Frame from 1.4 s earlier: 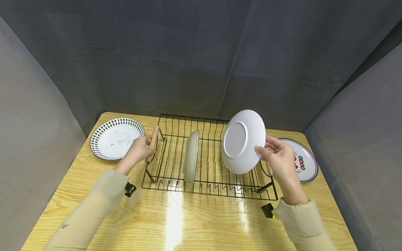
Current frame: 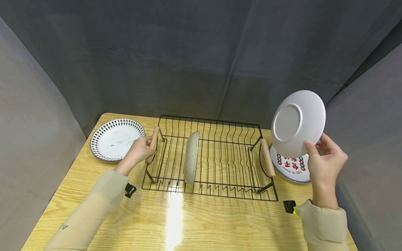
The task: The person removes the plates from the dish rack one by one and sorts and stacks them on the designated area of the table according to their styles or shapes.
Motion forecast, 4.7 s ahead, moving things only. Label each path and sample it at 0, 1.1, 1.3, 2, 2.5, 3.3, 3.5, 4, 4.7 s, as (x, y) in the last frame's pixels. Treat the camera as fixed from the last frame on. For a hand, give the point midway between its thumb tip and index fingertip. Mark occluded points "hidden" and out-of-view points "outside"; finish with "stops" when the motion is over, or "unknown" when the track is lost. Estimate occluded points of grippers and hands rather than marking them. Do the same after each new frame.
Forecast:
white plate with red Chinese characters: (298, 124) (302, 140) (300, 143) (296, 152) (293, 154) (294, 160) stops
right hand: (313, 136) (316, 154) (314, 157) (308, 164) (304, 165) (293, 173) (292, 173) stops

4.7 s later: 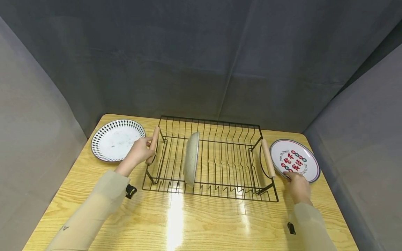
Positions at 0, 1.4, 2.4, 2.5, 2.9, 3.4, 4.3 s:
right hand: (290, 174) (288, 138) (225, 142) (219, 144) (204, 155) (197, 161) (199, 160)

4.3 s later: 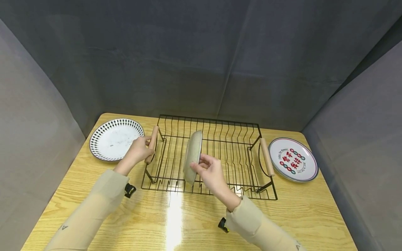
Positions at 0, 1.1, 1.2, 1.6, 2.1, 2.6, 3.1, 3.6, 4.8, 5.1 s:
beige speckled ceramic dish: (193, 156) (205, 146) (208, 144) (227, 136) (252, 131) (284, 130) (306, 140) (325, 154) (338, 189) (334, 191)
right hand: (198, 159) (217, 146) (221, 144) (240, 139) (266, 137) (295, 140) (315, 150) (333, 163) (349, 195) (345, 200)

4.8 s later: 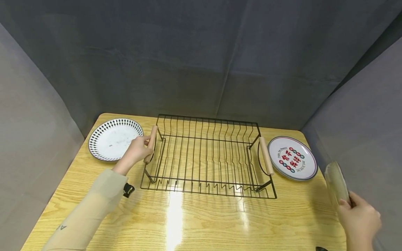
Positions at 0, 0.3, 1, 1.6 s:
beige speckled ceramic dish: (337, 187) (333, 190) (329, 197) (328, 202)
right hand: (348, 193) (344, 198) (341, 206) (333, 211)

